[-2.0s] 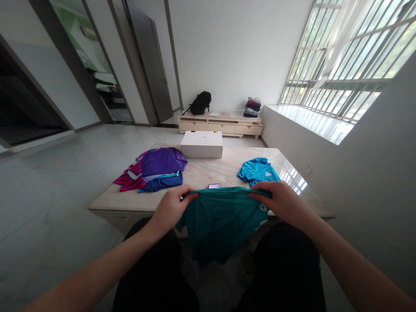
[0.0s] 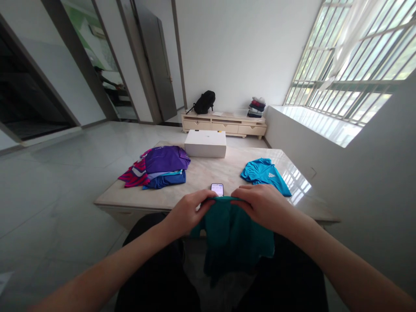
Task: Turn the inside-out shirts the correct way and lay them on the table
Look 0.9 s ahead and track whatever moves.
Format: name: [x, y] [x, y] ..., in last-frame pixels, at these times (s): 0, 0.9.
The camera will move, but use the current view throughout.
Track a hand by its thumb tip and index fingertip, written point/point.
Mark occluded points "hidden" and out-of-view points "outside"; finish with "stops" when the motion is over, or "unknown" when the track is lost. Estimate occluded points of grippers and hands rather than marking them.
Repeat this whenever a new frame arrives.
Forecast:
dark teal shirt: [233, 234] [246, 223]
left hand: [214, 202]/[218, 200] [199, 194]/[204, 193]
right hand: [233, 202]/[235, 205] [255, 191]/[256, 191]

